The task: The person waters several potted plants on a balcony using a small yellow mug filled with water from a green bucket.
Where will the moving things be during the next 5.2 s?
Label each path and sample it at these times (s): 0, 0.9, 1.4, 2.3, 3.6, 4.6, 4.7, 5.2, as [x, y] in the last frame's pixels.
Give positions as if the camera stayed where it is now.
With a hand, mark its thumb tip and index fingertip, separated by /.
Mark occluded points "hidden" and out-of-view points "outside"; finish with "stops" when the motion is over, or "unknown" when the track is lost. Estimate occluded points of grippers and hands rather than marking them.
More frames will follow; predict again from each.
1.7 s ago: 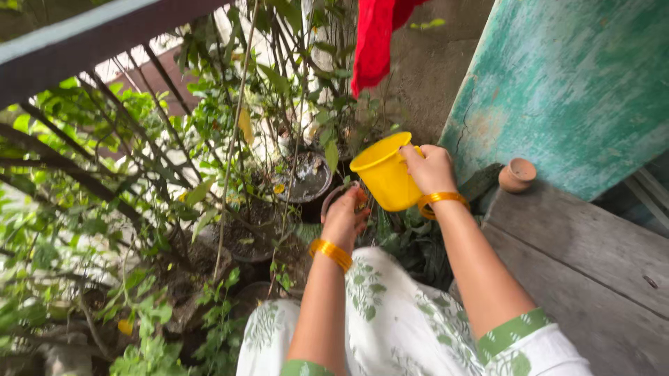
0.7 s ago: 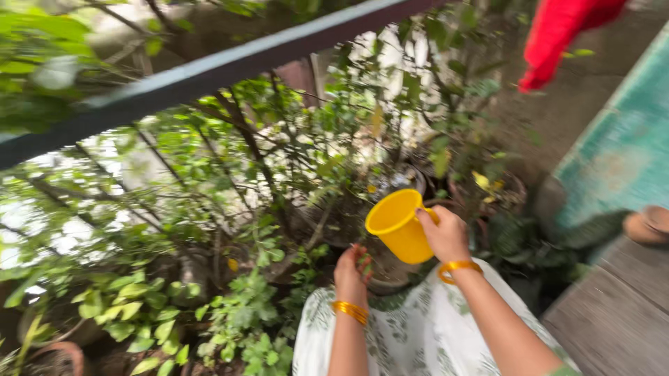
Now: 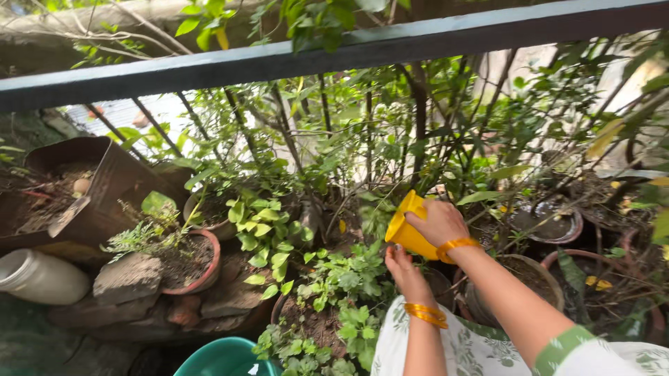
small yellow plastic mug: [414, 227] [487, 256] [495, 260] [482, 238] [489, 231] [494, 233] [501, 239] [473, 198]
left hand: [397, 250]/[393, 247] [405, 253]/[405, 250] [447, 253]/[442, 253] [465, 246]/[440, 239] [457, 243]/[442, 231] [452, 239]/[432, 227] stops
right hand: [409, 214]/[425, 211] [499, 253]/[507, 255] [492, 260]/[505, 258] [486, 216]/[494, 223] [514, 222]/[515, 236] [503, 208]/[507, 224] [496, 210]/[506, 223] [469, 175]/[489, 178]

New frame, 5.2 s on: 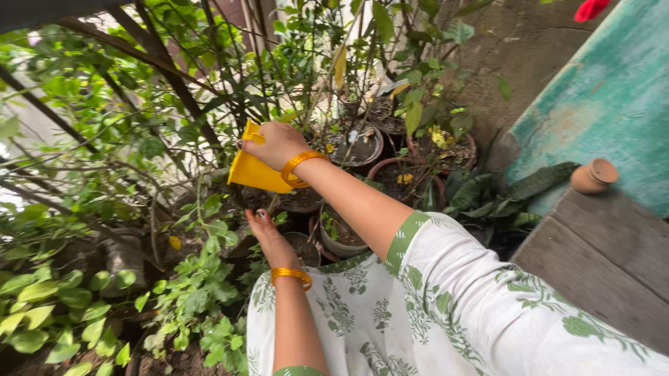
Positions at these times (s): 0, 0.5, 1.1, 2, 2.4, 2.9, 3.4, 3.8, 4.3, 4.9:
small yellow plastic mug: [258, 163] [290, 179] [288, 181] [227, 248] outside outside outside outside outside outside
left hand: [263, 214]/[246, 210] [268, 215]/[254, 210] [266, 221]/[297, 216] [235, 267]/[255, 249] outside/[164, 365] outside outside outside outside outside
right hand: [240, 143]/[264, 137] [258, 170]/[272, 162] [286, 181]/[298, 177] [256, 265]/[261, 251] outside/[146, 352] outside outside outside outside outside

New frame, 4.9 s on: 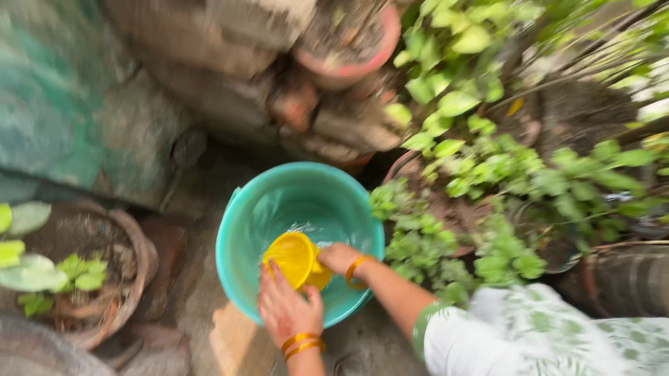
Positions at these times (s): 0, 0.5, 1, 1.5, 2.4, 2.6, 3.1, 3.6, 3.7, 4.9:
small yellow plastic mug: [297, 261] [376, 232] outside outside hidden hidden hidden hidden hidden hidden
left hand: [305, 285]/[269, 261] [409, 265]/[376, 261] outside outside unknown
right hand: [322, 260]/[323, 263] [401, 217]/[397, 214] outside outside unknown

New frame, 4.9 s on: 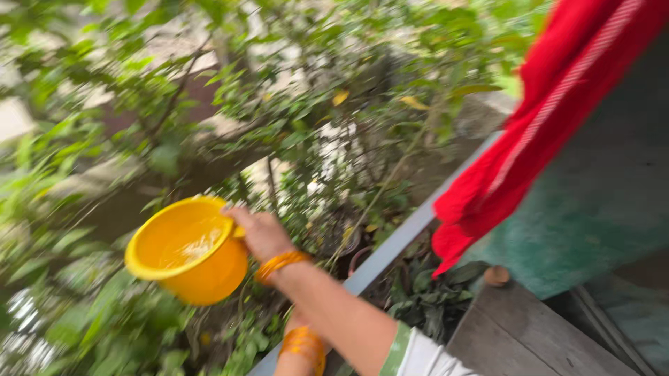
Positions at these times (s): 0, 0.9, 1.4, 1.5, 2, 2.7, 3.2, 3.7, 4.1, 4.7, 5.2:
small yellow plastic mug: [190, 251] outside outside outside outside outside outside outside outside outside outside
left hand: [332, 312]/[324, 306] outside outside outside outside outside outside outside outside outside outside
right hand: [230, 209]/[223, 225] outside outside outside outside outside outside outside outside outside outside

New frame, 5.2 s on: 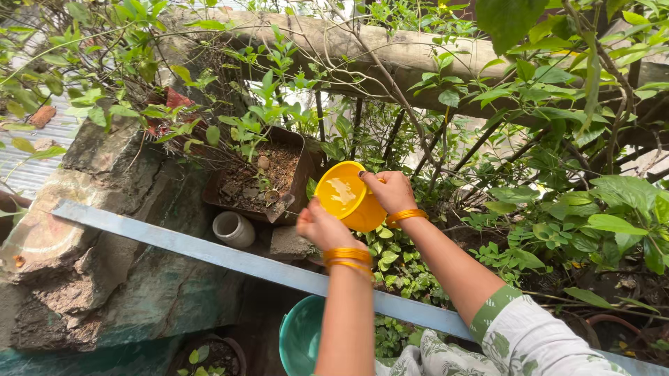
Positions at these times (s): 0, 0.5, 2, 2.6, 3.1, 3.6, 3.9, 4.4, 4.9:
small yellow plastic mug: [350, 195] [351, 192] [351, 202] [383, 234] [432, 258] [442, 248] [451, 227] [441, 211] [419, 209]
left hand: [313, 201]/[312, 208] [353, 200]/[362, 202] [351, 218]/[358, 213] [394, 225]/[405, 220] [459, 236]/[455, 234] [462, 233]/[466, 228] [453, 235]/[452, 230] [424, 209]/[417, 210] [401, 206]/[393, 214]
right hand: [363, 174]/[370, 191] [366, 176]/[376, 191] [363, 186]/[376, 201] [391, 214]/[404, 222] [431, 241]/[443, 238] [452, 229]/[450, 225] [473, 216]/[464, 219] [460, 225]/[463, 213] [443, 231]/[440, 216]

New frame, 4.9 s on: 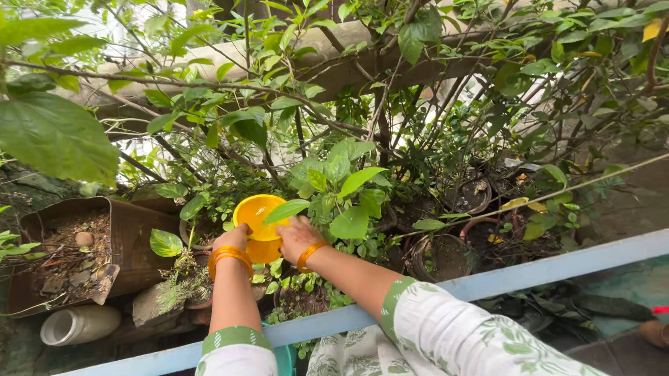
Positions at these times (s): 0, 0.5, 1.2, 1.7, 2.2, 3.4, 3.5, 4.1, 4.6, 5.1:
small yellow plastic mug: [261, 228] [262, 228] [259, 233] [281, 222] [402, 229] [542, 179] [562, 182] [628, 193] [666, 197] outside
left hand: [248, 228]/[247, 237] [240, 216]/[246, 224] [240, 209]/[236, 219] [258, 204]/[253, 217] [356, 219]/[357, 222] [503, 171]/[490, 174] [514, 170]/[501, 174] [557, 175]/[546, 175] [585, 162]/[576, 168] [620, 146]/[598, 154]
right hand: [281, 248]/[277, 231] [279, 235]/[277, 232] [278, 230]/[280, 226] [295, 224]/[298, 222] [421, 233]/[419, 228] [564, 181]/[554, 178] [584, 181]/[574, 178] [652, 197]/[643, 194] outside outside

